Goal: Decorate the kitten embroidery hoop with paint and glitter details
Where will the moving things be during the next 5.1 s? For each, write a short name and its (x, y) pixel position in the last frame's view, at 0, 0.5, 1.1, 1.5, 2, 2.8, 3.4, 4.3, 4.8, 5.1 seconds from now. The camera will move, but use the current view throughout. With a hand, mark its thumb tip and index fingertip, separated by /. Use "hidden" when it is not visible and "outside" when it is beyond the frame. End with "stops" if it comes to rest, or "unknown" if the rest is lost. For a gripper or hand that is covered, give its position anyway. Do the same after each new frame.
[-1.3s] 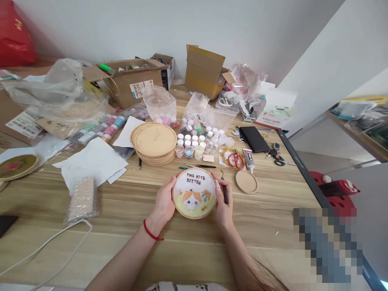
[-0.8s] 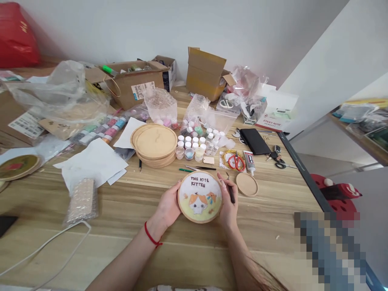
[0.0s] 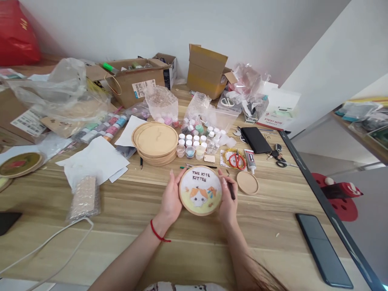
dark-handled palette knife: (230, 187) (234, 187) (228, 190) (223, 189) (223, 189) (228, 190) (228, 189) (227, 189) (222, 190) (221, 189)
left hand: (171, 169)/(187, 167) (176, 170)/(190, 167) (172, 169)/(185, 169) (175, 170)/(186, 169) (174, 170)/(186, 170) (173, 169)/(187, 169) (170, 168)/(183, 166) (174, 170)/(183, 167) (174, 171)/(183, 168) (177, 175)/(181, 169)
right hand: (222, 185)/(223, 180) (225, 185)/(226, 181) (220, 189)/(222, 182) (216, 186)/(216, 182) (216, 186)/(216, 182) (218, 189)/(221, 182) (219, 188)/(221, 181) (217, 188)/(221, 182) (212, 188)/(216, 183) (209, 187)/(214, 182)

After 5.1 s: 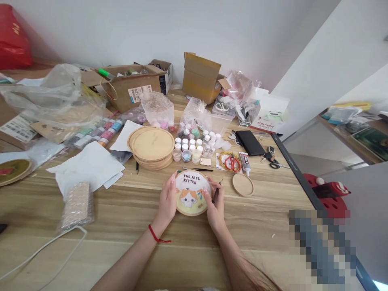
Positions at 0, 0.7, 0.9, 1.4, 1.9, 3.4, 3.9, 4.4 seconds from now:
dark-handled palette knife: (217, 192) (215, 195) (215, 194) (215, 195) (223, 191) (220, 180) stops
left hand: (174, 179)/(177, 173) (181, 186)/(178, 175) (186, 188)/(179, 176) (189, 192)/(179, 175) (182, 187)/(179, 177) (178, 180)/(181, 179) stops
right hand: (206, 191)/(210, 185) (203, 193)/(209, 187) (202, 193)/(209, 186) (205, 192)/(208, 188) (226, 190)/(220, 180) (217, 176)/(213, 180) stops

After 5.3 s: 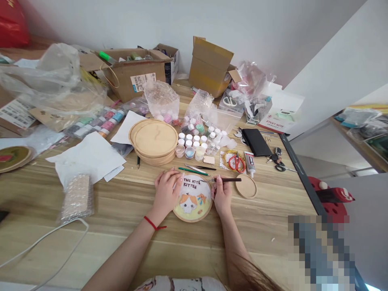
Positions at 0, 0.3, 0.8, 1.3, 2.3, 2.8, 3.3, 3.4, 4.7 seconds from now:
dark-handled palette knife: (222, 179) (222, 180) (222, 180) (222, 180) (222, 181) (233, 186) (231, 195) (228, 195) (225, 199)
left hand: (180, 178)/(184, 177) (180, 178)/(184, 177) (180, 178)/(183, 176) (180, 179)/(184, 176) (181, 178)/(184, 177) (170, 173)/(174, 169) (169, 176)/(170, 174) (169, 176)/(170, 175) (178, 216)/(181, 172)
right hand: (218, 176)/(214, 179) (219, 176)/(215, 180) (218, 176)/(215, 180) (218, 176)/(214, 180) (219, 177)/(215, 180) (230, 182)/(227, 182) (224, 188)/(221, 182) (221, 189)/(218, 185) (206, 217)/(218, 200)

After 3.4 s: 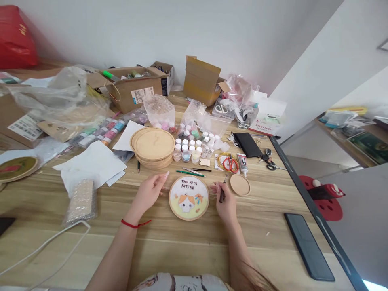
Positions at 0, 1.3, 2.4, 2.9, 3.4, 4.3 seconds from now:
round wooden kitten hoop: (189, 197) (191, 192) (192, 189) stops
left hand: (168, 177)/(169, 177) (177, 214)/(179, 174) (178, 210)/(175, 170) (178, 209)/(177, 170) (181, 208)/(176, 171) (177, 197)/(177, 172)
right hand: (216, 187)/(213, 184) (203, 214)/(213, 197) (205, 208)/(215, 198) (204, 212)/(214, 196) (222, 208)/(221, 191) (224, 205)/(223, 194)

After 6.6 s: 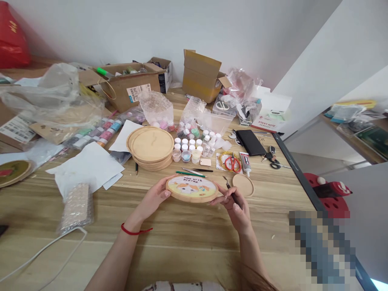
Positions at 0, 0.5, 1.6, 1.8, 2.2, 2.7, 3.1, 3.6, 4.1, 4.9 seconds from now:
round wooden kitten hoop: (192, 189) (192, 189) (193, 190) (193, 190) (193, 190) (191, 191) (190, 191) (194, 188) (201, 184) (202, 185)
dark-handled palette knife: (232, 195) (232, 195) (232, 194) (232, 195) (231, 194) (228, 194) (226, 194) (230, 191) (237, 189) (238, 189)
left hand: (171, 191)/(180, 176) (171, 191)/(180, 176) (173, 194)/(179, 176) (174, 195)/(178, 175) (173, 199)/(178, 174) (173, 200)/(176, 171) (173, 203)/(175, 166) (181, 202)/(179, 169) (183, 200)/(186, 178) (184, 198)/(179, 169)
right hand: (234, 205)/(228, 198) (234, 205)/(228, 198) (232, 203)/(228, 198) (232, 203)/(228, 198) (230, 202)/(226, 197) (226, 201)/(224, 197) (224, 201)/(221, 198) (228, 200)/(226, 196) (242, 201)/(236, 197) (247, 204)/(240, 199)

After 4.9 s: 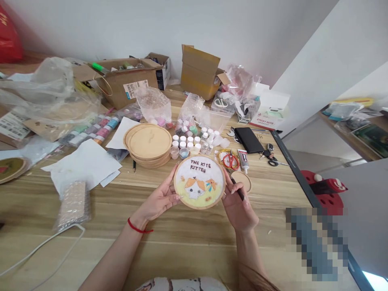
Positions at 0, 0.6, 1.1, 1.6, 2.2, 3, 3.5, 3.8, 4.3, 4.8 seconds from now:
dark-handled palette knife: (235, 185) (234, 185) (235, 187) (234, 188) (233, 189) (233, 191) (233, 196) stops
left hand: (182, 195)/(176, 166) (178, 185)/(179, 165) (175, 181)/(183, 168) (173, 178)/(184, 167) (172, 177)/(186, 169) (174, 177)/(190, 171) (173, 177)/(191, 174) (174, 178)/(191, 175) (171, 175)/(189, 172) (163, 172)/(182, 166)
right hand: (244, 200)/(237, 195) (242, 202)/(235, 196) (242, 206)/(234, 196) (242, 209)/(233, 195) (243, 211)/(232, 195) (243, 215)/(231, 193) (221, 218)/(227, 192) (216, 218)/(226, 190) (216, 218)/(226, 190) (218, 210)/(226, 186)

